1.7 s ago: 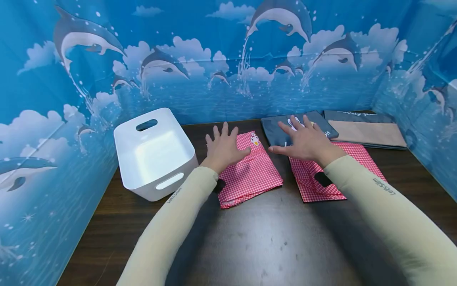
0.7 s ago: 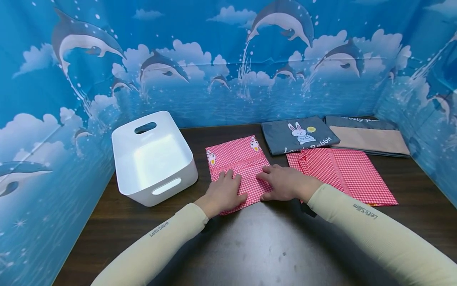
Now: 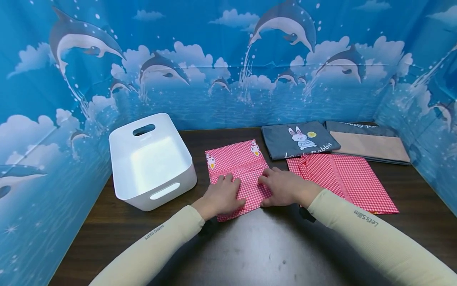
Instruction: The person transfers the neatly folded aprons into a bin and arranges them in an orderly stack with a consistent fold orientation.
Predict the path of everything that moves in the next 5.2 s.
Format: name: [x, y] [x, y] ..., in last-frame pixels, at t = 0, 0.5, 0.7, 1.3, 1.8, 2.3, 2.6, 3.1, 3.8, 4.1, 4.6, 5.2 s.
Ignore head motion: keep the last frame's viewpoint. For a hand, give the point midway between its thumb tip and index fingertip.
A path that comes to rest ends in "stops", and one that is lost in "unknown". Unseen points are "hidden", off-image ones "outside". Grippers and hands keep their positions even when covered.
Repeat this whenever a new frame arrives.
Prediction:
left hand: [237, 192] [236, 195] [235, 192] [230, 184] [225, 178] [222, 169] [216, 168] [215, 168] [220, 173] stops
right hand: [253, 193] [254, 194] [255, 191] [256, 184] [259, 178] [260, 176] [261, 177] [262, 177] [258, 175] [255, 165] [253, 179] [254, 179]

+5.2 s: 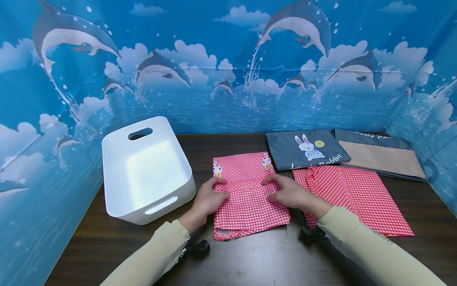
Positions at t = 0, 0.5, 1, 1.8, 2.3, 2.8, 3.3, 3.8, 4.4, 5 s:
folded red gingham apron: [246, 194] [246, 193] [247, 194] [246, 194] [246, 194] [246, 194] [247, 188] [246, 174] [243, 153] [228, 155]
left hand: [222, 187] [223, 188] [222, 188] [222, 188] [222, 188] [221, 188] [219, 180] [218, 165] [211, 145] [196, 146]
right hand: [258, 190] [258, 191] [258, 191] [258, 191] [259, 191] [258, 192] [260, 181] [264, 166] [263, 144] [248, 144]

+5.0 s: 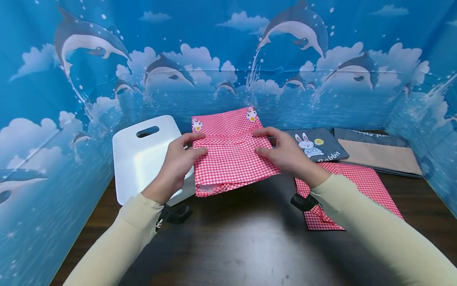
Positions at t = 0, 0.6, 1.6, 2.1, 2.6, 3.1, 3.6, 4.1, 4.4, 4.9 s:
folded red gingham apron: [230, 151] [195, 151] [157, 154] [146, 150] [147, 149] [150, 155] stops
left hand: [200, 142] [163, 141] [122, 147] [110, 146] [111, 146] [118, 153] stops
right hand: [248, 141] [214, 141] [179, 147] [171, 146] [172, 145] [175, 153] stops

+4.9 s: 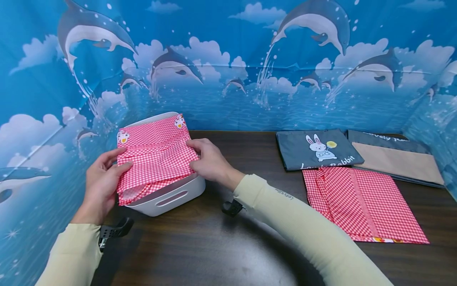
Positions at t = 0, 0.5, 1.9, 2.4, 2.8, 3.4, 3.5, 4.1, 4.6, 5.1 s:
folded red gingham apron: [156, 159] [157, 158] [156, 159] [155, 158] [167, 169] stops
left hand: [124, 153] [124, 153] [124, 153] [121, 150] [118, 152] [166, 163] [178, 164] [205, 172] [207, 178] [207, 181]
right hand: [183, 153] [183, 153] [183, 153] [182, 151] [187, 152] [210, 158] [218, 157] [263, 158] [287, 157] [287, 158]

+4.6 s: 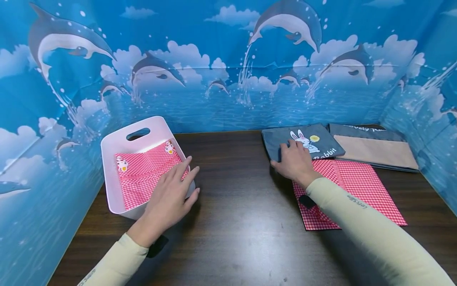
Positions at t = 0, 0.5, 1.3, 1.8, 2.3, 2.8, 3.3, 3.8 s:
folded gray apron with rabbit print: [303, 143] [302, 143] [295, 144] [286, 146] [278, 148] [271, 152] [268, 157] [267, 160]
right hand: [272, 154] [273, 155] [266, 160] [259, 163] [253, 167] [250, 174] [251, 182] [252, 185]

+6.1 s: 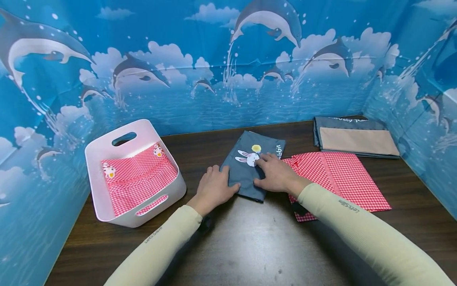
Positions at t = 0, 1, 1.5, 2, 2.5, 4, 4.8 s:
folded gray apron with rabbit print: [253, 163] [247, 175] [247, 174] [246, 179] [244, 182] stops
left hand: [227, 177] [224, 193] [226, 177] [225, 185] [223, 189] [218, 185] [218, 183]
right hand: [249, 172] [246, 183] [251, 174] [248, 177] [246, 180] [255, 177] [254, 172]

